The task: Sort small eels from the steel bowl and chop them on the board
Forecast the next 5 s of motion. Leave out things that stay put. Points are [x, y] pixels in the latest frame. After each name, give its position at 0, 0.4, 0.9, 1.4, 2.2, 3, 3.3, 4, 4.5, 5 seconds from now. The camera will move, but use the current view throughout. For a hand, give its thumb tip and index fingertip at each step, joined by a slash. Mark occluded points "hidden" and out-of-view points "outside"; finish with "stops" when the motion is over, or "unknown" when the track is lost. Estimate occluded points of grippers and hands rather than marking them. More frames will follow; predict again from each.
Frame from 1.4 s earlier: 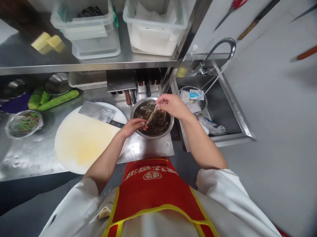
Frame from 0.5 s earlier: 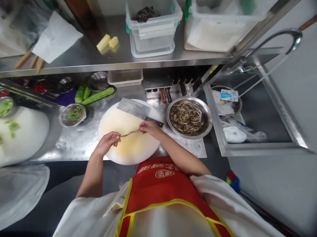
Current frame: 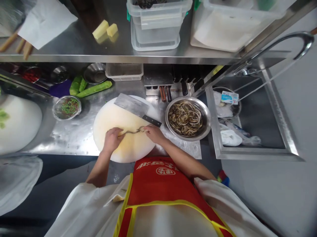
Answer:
small slender eel: [130, 132] [118, 134] [122, 134] [122, 134] [122, 134] [122, 134] [122, 134] hidden hidden hidden
small slender eel: hidden [140, 129] [142, 132] [126, 128] [127, 132] [127, 132] [127, 132] hidden hidden hidden
small slender eel: hidden hidden hidden hidden hidden [197, 116] [188, 117] [122, 131] hidden hidden
left hand: [125, 135]/[124, 131] [131, 129]/[132, 128] [143, 136]/[144, 136] [121, 131]/[121, 132] [156, 122]/[155, 121] [198, 118]/[194, 118] [188, 113]/[184, 113] [112, 136]/[110, 136] [140, 118]/[138, 117] [191, 124]/[193, 122]
right hand: [147, 132]/[142, 130] [145, 133]/[142, 133] [144, 136]/[143, 136] [133, 128]/[133, 127] [174, 115]/[173, 114] [200, 118]/[199, 111] [193, 124]/[191, 116] [134, 124]/[132, 122] [193, 117]/[191, 114] [200, 117]/[196, 116]

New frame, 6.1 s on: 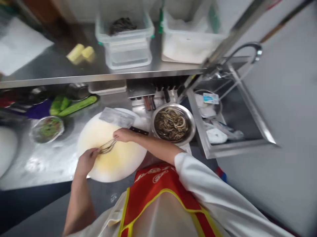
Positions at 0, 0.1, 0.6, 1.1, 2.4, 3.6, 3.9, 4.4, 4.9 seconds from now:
small slender eel: hidden hidden hidden [182, 122] [173, 128] [177, 129] [176, 130] [175, 130] [174, 131]
left hand: [100, 150]/[100, 151] [101, 151]/[100, 150] [131, 134]/[129, 130] [181, 132]/[181, 128] [171, 124]/[170, 127] [181, 132]/[177, 131] [178, 130]/[176, 128] [180, 131]/[176, 129] [177, 133]/[175, 130]
right hand: [118, 139]/[116, 140] [122, 137]/[119, 138] [183, 129]/[181, 128] [185, 117]/[184, 111] [175, 130]/[174, 130] [177, 129]/[175, 128] [178, 128]/[176, 127] [177, 129]/[173, 127] [176, 130]/[173, 130]

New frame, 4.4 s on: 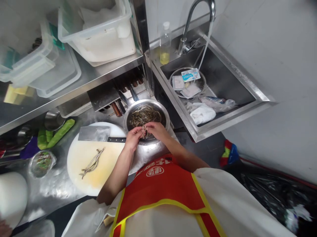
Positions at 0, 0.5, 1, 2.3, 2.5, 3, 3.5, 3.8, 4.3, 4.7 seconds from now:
small slender eel: [144, 130] [144, 131] [144, 132] [145, 132] [144, 130] [142, 130] [143, 130] [144, 131] [134, 132] [78, 165]
left hand: [146, 130]/[145, 129] [146, 132]/[145, 130] [145, 131]/[145, 133] [147, 133]/[147, 133] [146, 132]/[144, 131] [144, 130]/[143, 130] [145, 131]/[146, 131] [146, 131]/[146, 132] [135, 133]/[134, 133] [67, 164]/[66, 163]

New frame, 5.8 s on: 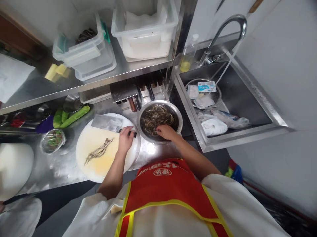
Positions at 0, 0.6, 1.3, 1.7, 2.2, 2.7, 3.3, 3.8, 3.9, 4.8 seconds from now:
left hand: [134, 131]/[135, 127] [151, 124]/[151, 124] [157, 129]/[156, 124] [156, 128]/[153, 125] [156, 129]/[155, 127] [156, 129]/[157, 124] [158, 126]/[158, 126] [158, 127]/[159, 127] [158, 128]/[160, 127] [154, 125]/[154, 125]
right hand: [157, 132]/[156, 132] [166, 129]/[163, 126] [156, 126]/[157, 125] [156, 127]/[154, 126] [156, 129]/[154, 127] [158, 132]/[155, 127] [161, 125]/[160, 123] [160, 126]/[158, 128] [161, 127]/[159, 129] [163, 128]/[161, 129]

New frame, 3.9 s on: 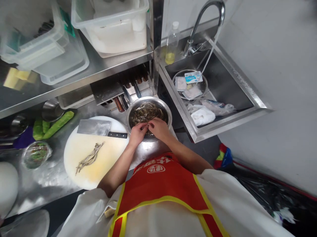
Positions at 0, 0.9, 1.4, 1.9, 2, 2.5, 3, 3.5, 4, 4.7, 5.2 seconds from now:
small slender eel: [148, 124] [142, 124] [144, 124] [107, 145] [97, 151] [90, 156] hidden hidden hidden hidden hidden
left hand: [147, 126]/[149, 125] [142, 124]/[143, 124] [146, 126]/[146, 125] [110, 153]/[112, 149] [95, 162]/[97, 158] [79, 169]/[80, 168] [75, 159]/[76, 159] [143, 123]/[141, 122] [147, 121]/[141, 114] [150, 123]/[149, 124] [149, 123]/[149, 124]
right hand: [150, 125]/[149, 127] [153, 125]/[152, 126] [146, 124]/[143, 125] [105, 136]/[103, 136] [101, 141]/[100, 141] [104, 145]/[101, 144] [149, 110]/[147, 109] [144, 134]/[141, 135] [149, 122]/[147, 122] stops

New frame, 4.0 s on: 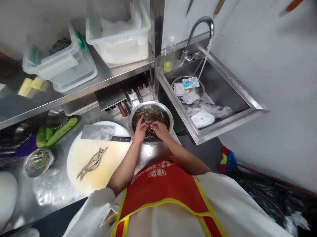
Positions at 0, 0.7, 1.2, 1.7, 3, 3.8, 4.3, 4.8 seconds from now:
left hand: [149, 124]/[144, 117] [153, 126]/[152, 127] [151, 126]/[152, 127] [150, 125]/[151, 126] [150, 128]/[152, 126] [152, 129]/[156, 127] stops

